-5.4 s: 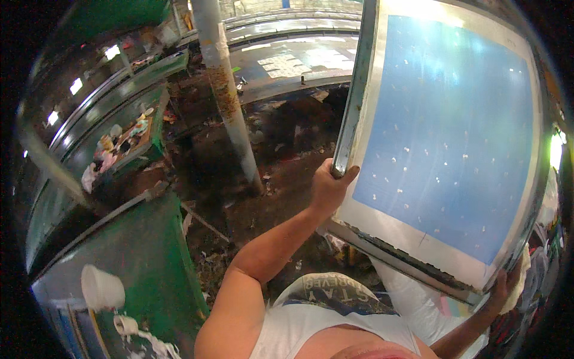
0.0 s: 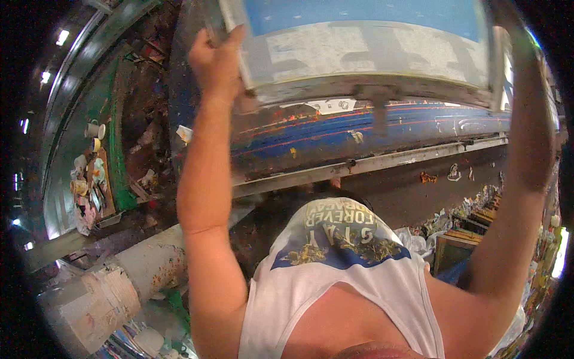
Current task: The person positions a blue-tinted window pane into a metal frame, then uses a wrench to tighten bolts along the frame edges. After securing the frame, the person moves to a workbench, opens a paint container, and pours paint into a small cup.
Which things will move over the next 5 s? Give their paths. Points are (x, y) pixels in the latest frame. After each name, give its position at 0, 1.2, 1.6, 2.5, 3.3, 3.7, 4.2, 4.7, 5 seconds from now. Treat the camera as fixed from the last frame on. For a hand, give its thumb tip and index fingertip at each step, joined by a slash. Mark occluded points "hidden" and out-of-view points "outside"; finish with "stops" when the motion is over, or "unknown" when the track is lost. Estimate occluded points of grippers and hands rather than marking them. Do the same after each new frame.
metal-framed blue printing screen: (359, 16) (310, 69) (313, 73) (318, 77) (317, 84) (319, 81) (320, 78) stops
left hand: (242, 31)/(231, 27) (244, 116)/(227, 105) (249, 121)/(234, 110) (256, 121)/(241, 111) (257, 120)/(241, 110) (259, 127)/(241, 118) (258, 128)/(240, 119) (206, 142)/(202, 139) (197, 139)/(192, 136)

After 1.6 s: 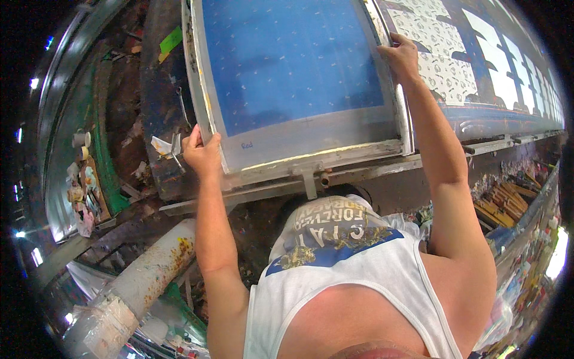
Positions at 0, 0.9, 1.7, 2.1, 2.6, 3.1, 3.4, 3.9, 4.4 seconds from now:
metal-framed blue printing screen: (294, 63) (300, 67) (299, 74) (301, 71) (300, 69) (298, 64) stops
three-way metal socket wrench: (174, 153) (174, 153) (174, 153) (174, 153) (174, 153) (174, 153) (171, 154) (175, 141) (179, 130)
left hand: (217, 135)/(200, 124) (224, 135)/(207, 125) (225, 134)/(207, 123) (228, 141)/(209, 132) (227, 142)/(208, 133) (173, 167)/(170, 163) (166, 161)/(161, 158) (163, 122)/(157, 115) (174, 141)/(170, 134)
right hand: (378, 48)/(388, 36) (385, 52)/(392, 40) (401, 66)/(408, 53) (418, 100)/(424, 89) (408, 113)/(414, 100) (417, 116)/(421, 103) (418, 125)/(423, 111) (430, 176)/(439, 164) (420, 199)/(427, 188)

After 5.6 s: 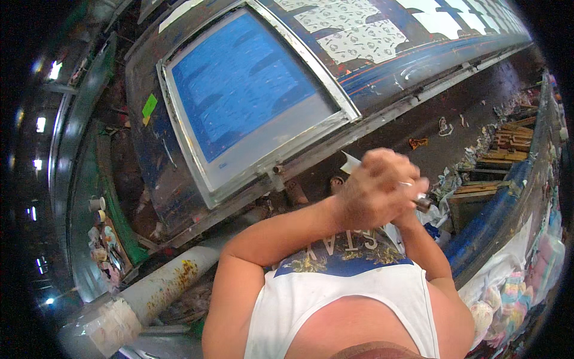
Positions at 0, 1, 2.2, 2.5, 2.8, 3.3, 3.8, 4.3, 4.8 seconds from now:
metal-framed blue printing screen: (244, 92) (244, 92) (244, 92) (245, 85) (241, 86) (238, 87) (238, 87) (240, 83) (240, 80)
three-way metal socket wrench: (414, 197) (392, 178) (381, 156) (379, 144) (374, 145) stops
white scrap of cloth: (351, 163) (165, 212) (178, 212) stops
left hand: (404, 201)/(417, 181) (166, 232)/(164, 231) (330, 126)/(329, 107) (335, 122)/(335, 104) (332, 122)/(334, 102) (334, 119)/(336, 100) (335, 119)/(337, 99) (337, 117)/(343, 92) (336, 109)/(357, 83)
right hand: (370, 187)/(372, 158) (374, 180)/(366, 172) (376, 143)/(372, 141) (378, 129)/(372, 129) (373, 130)/(368, 130) (370, 124)/(363, 125) (365, 126)/(362, 125) (370, 131)/(368, 117) (372, 129)/(374, 115)

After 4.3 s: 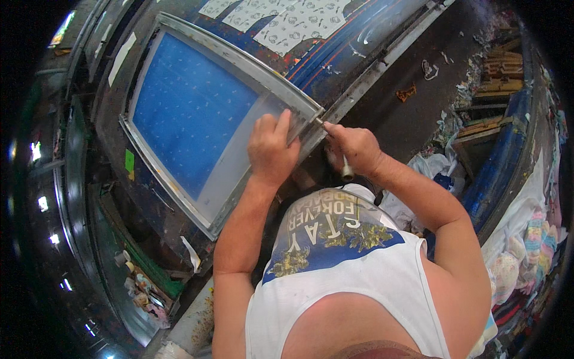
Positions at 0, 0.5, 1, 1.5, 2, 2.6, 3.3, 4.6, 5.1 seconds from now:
three-way metal socket wrench: (342, 148) (344, 148) (346, 149) (354, 146) (350, 144) (345, 144) (346, 150) (366, 147) (352, 147)
left hand: (292, 138)/(288, 111) (289, 130)/(299, 95) (290, 130)/(299, 94) (290, 129)/(298, 94) (290, 129)/(299, 92) (288, 130)/(298, 96) stops
right hand: (333, 141)/(326, 126) (334, 139)/(331, 125) (335, 140)/(333, 126) (341, 139)/(336, 136) (339, 131)/(335, 131) (336, 130)/(335, 133) (334, 148)/(330, 132) (346, 141)/(343, 122) (338, 140)/(328, 134)

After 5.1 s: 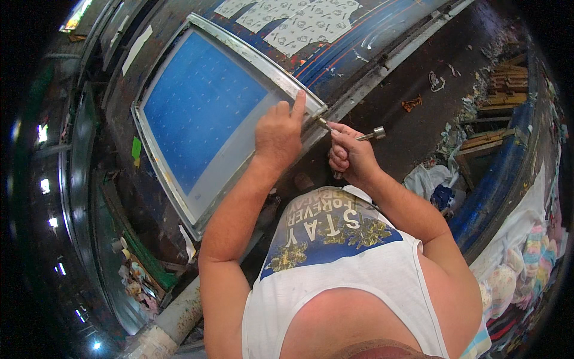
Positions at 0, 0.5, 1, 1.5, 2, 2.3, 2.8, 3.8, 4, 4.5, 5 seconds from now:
metal-framed blue printing screen: (206, 112) (205, 113) (206, 111) (203, 116) (205, 116) (205, 115) (206, 119) (197, 136) (208, 131) (191, 167) (175, 200)
three-way metal socket wrench: (347, 139) (344, 142) (345, 139) (342, 139) (341, 141) (344, 145) (376, 136) (330, 96) (344, 102) (288, 253) (228, 279)
left hand: (290, 124)/(301, 92) (290, 125)/(300, 94) (291, 126)/(300, 94) (290, 127)/(298, 96) (291, 129)/(300, 99) (292, 130)/(300, 100) (293, 133)/(302, 100) (178, 218)/(158, 223) (185, 229)/(188, 228) (184, 224)/(196, 217) (179, 233)/(191, 221)
right hand: (334, 131)/(325, 126) (336, 129)/(336, 131) (334, 131)/(326, 126) (329, 139)/(324, 119) (327, 141)/(321, 120) (331, 147)/(318, 133) (360, 127)/(354, 120) (314, 100)/(311, 100) (327, 97)/(321, 92) (277, 244)/(269, 232) (218, 277)/(211, 275)

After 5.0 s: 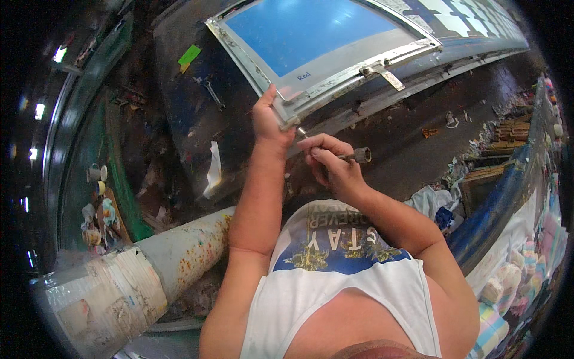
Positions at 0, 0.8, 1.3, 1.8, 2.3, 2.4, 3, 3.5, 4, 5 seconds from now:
three-way metal socket wrench: (330, 155) (333, 145) (333, 152) (329, 149) (329, 147) (328, 147) (339, 147) (336, 147) stops
left hand: (269, 82)/(289, 80) (278, 82)/(297, 80) (290, 90)/(303, 88) (288, 88)/(302, 86) (288, 86)/(303, 84) (292, 87)/(304, 86) (282, 87)/(297, 86) (284, 85)/(299, 82) (285, 86)/(299, 84) (290, 89)/(302, 87)
right hand: (313, 151)/(299, 147) (317, 138)/(309, 132) (326, 158)/(325, 151) (327, 150)/(322, 144) (325, 148)/(322, 140) (326, 148)/(322, 140) (321, 145)/(310, 141) (323, 139)/(313, 132) (316, 142)/(307, 139) (336, 162)/(342, 154)

